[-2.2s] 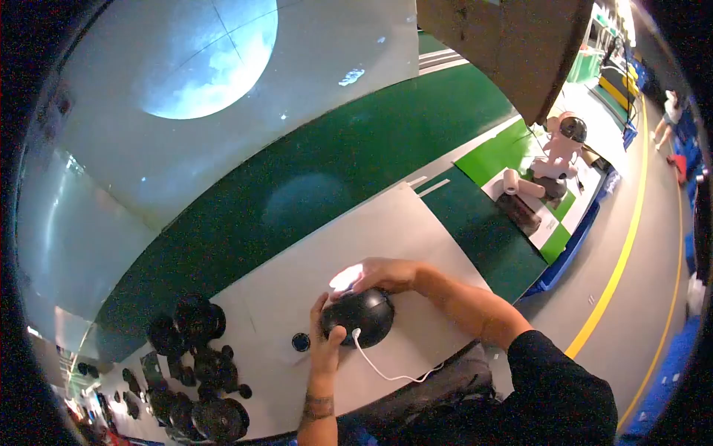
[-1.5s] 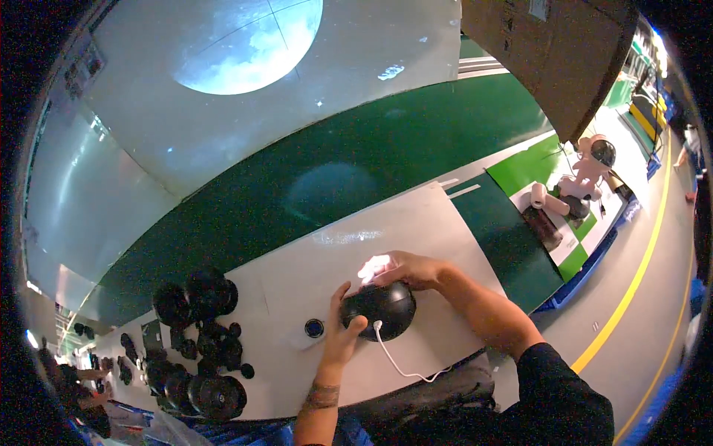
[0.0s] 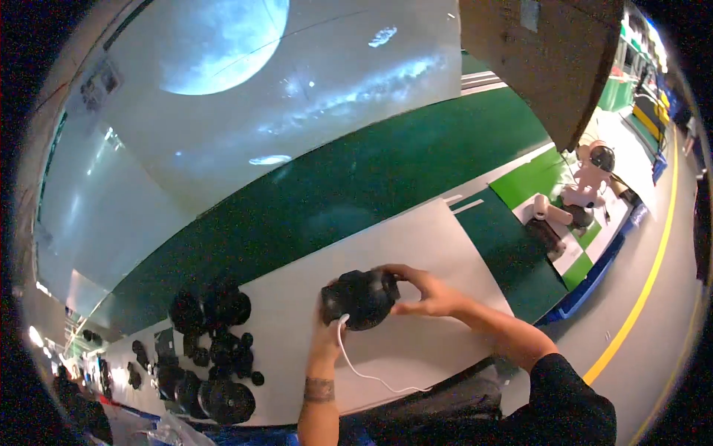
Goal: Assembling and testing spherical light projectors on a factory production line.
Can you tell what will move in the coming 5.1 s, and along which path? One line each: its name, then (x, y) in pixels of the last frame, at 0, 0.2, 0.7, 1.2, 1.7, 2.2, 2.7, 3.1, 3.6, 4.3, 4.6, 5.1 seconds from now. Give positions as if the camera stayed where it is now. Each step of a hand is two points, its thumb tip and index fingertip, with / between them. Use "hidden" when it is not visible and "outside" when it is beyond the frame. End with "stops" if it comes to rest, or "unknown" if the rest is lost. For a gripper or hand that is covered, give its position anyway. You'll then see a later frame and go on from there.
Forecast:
black spherical projector: (359, 299) (359, 301) (362, 301) (373, 296) (388, 296) (398, 298) (400, 298) (402, 298) (394, 301) (380, 264) (304, 210) (258, 232)
white power cable: (369, 377) (369, 377) (369, 377) (369, 377) (369, 377) (369, 377) (369, 377) (369, 377) (369, 377) (396, 352) (407, 351) (406, 353)
left hand: (345, 316)/(335, 286) (358, 323)/(335, 280) (358, 327)/(337, 280) (360, 309)/(350, 286) (384, 314)/(360, 288) (384, 317)/(363, 288) (360, 316)/(364, 314) (361, 316)/(368, 316) (363, 323)/(348, 293) (392, 288)/(344, 250) (316, 222)/(271, 202) (233, 287)/(198, 288)
right hand: (393, 314)/(383, 266) (395, 314)/(380, 268) (398, 322)/(381, 269) (401, 313)/(383, 270) (417, 307)/(394, 267) (423, 316)/(403, 266) (422, 315)/(402, 261) (409, 330)/(395, 266) (404, 327)/(389, 266) (392, 330)/(389, 327) (383, 329)/(379, 326) (384, 328)/(377, 326)

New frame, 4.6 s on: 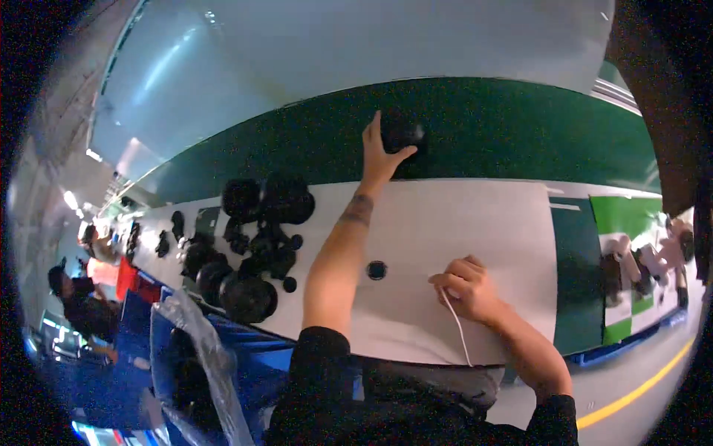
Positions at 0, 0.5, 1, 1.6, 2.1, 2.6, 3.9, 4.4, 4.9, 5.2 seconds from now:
black spherical projector: (402, 134) (288, 156) stops
black spherical projector: (286, 200) (283, 197) (438, 267) (452, 285) (451, 289) (458, 283) (441, 270) stops
white power cable: (458, 321) (455, 321) (514, 294) (506, 331) (473, 333) (443, 338) stops
white slide tray with dark disc: (373, 270) (373, 270) (373, 270) (373, 270) (373, 270) hidden (385, 275) (399, 279) hidden hidden
left hand: (414, 150)/(376, 112) (301, 183)/(264, 172) (428, 307)/(417, 227) (441, 317)/(454, 257) (449, 320)/(464, 263) (411, 293)/(404, 246) (384, 285)/(391, 268) (404, 287)/(399, 251) (440, 298)/(412, 226) (433, 288)/(423, 236)
right hand: (438, 285)/(438, 281) (438, 285)/(434, 280) (494, 236)/(480, 225) (479, 315)/(480, 303) (472, 311)/(469, 304) (462, 318)/(486, 257) (443, 304)/(465, 246) (447, 306)/(470, 250) (442, 303)/(464, 251) (450, 299)/(465, 251)

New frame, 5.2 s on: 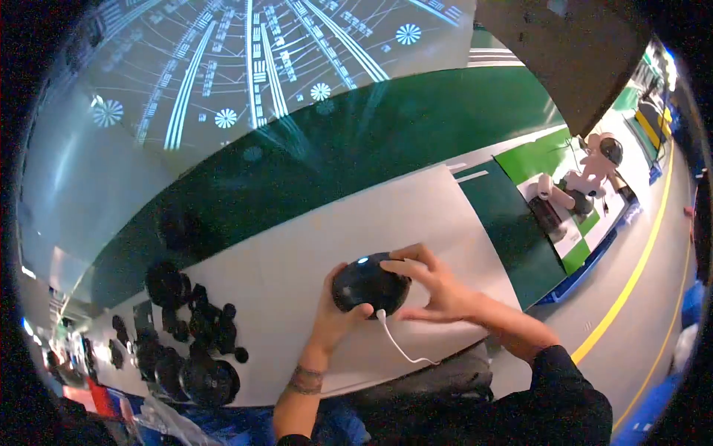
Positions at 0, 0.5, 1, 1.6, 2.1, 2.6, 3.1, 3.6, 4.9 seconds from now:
black spherical projector: (371, 285) (372, 293) (374, 300) (375, 297) (373, 304) (373, 308) (375, 299) (376, 305) (377, 316)
left hand: (374, 309)/(344, 263) (351, 303)/(343, 278) (338, 306)/(347, 283) (337, 305)/(336, 278) (329, 309)/(331, 286) (329, 314)/(331, 288) (328, 303)/(338, 288) (330, 312)/(332, 289) (334, 320)/(334, 297)
right hand: (395, 311)/(388, 261) (357, 254)/(347, 255) (364, 261)/(350, 263) (360, 267)/(345, 264) (354, 270)/(341, 272) (356, 271)/(337, 273) (358, 269)/(339, 263) (354, 273)/(336, 271) (358, 284)/(344, 281)

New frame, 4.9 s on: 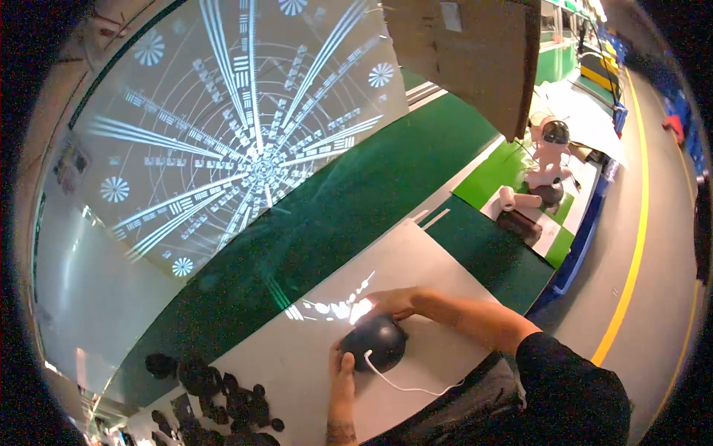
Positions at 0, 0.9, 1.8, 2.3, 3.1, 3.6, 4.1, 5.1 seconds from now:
left hand: (348, 354)/(350, 339) (345, 355)/(345, 340) (348, 355)/(354, 342) (323, 352)/(332, 339) (323, 346)/(326, 338) (336, 346)/(334, 336) (393, 375)/(351, 331) (400, 384)/(357, 333)
right hand: (360, 325)/(353, 326) (363, 326)/(355, 327) (368, 327)/(356, 325) (389, 286)/(389, 289) (394, 279)/(396, 280) (395, 279)/(397, 280) (417, 353)/(374, 308) (422, 367)/(365, 326)

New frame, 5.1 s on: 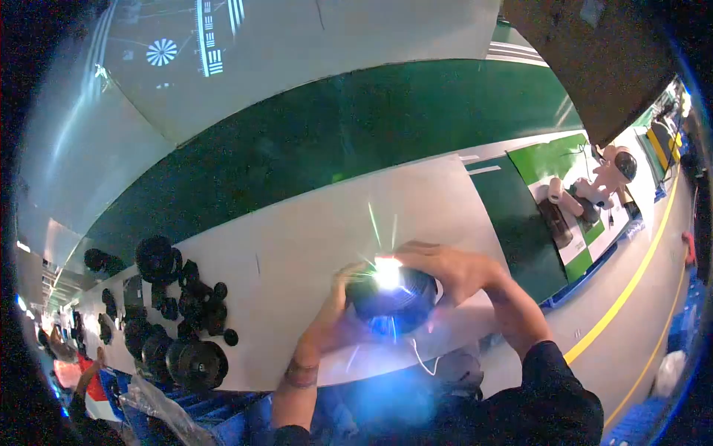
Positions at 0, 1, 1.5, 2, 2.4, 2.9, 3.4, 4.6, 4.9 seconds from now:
black spherical projector: (392, 299) (384, 302) (387, 297) (385, 267) (389, 269) (388, 267) (385, 268) (380, 271) (380, 271)
black plastic slide tray: hidden hidden hidden hidden hidden (211, 313) (211, 313) (181, 293) (267, 270)
small round slide disc: hidden hidden hidden hidden hidden (217, 294) (217, 294) (214, 229) (275, 248)
left hand: (385, 344)/(354, 263) (380, 340)/(355, 274) (390, 328)/(362, 267) (365, 306)/(341, 264) (362, 287)/(360, 284) (358, 279)/(364, 281) (288, 313)/(278, 299) (167, 297)/(189, 255) (229, 271)/(275, 237)
right hand: (429, 335)/(379, 259) (426, 340)/(385, 250) (425, 340)/(387, 251) (414, 302)/(396, 222) (414, 274)/(398, 218) (421, 263)/(401, 208) (425, 258)/(403, 202) (225, 247)/(222, 231) (298, 256)/(268, 224)

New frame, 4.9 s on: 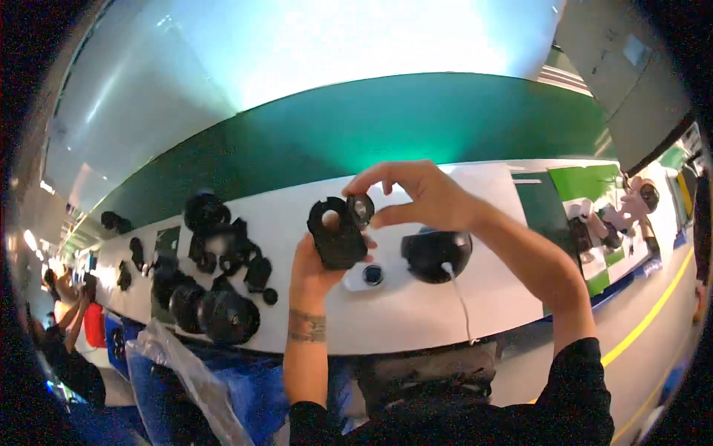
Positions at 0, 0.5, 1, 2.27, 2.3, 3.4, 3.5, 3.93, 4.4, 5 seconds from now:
black plastic slide tray: (336, 233) (374, 230) (371, 236) (375, 235) (375, 236) (390, 276) (389, 276) (385, 277) hidden hidden
small round slide disc: (360, 210) (380, 206) (368, 216) (369, 216) (369, 216) (401, 270) (400, 269) hidden hidden hidden
left hand: (297, 227)/(346, 205) (342, 223)/(384, 211) (341, 226)/(378, 214) (344, 226)/(387, 213) (345, 227)/(387, 214) (391, 253)/(401, 265) (393, 253)/(402, 264) (392, 251)/(403, 266) (382, 218)/(398, 226) (422, 276)/(406, 231)
right hand: (375, 223)/(354, 188) (393, 223)/(370, 193) (387, 221)/(353, 186) (383, 228)/(352, 188) (383, 229)/(353, 188) (456, 224)/(452, 202) (456, 224)/(450, 204) (453, 229)/(448, 207) (457, 235)/(446, 212) (456, 228)/(438, 213)

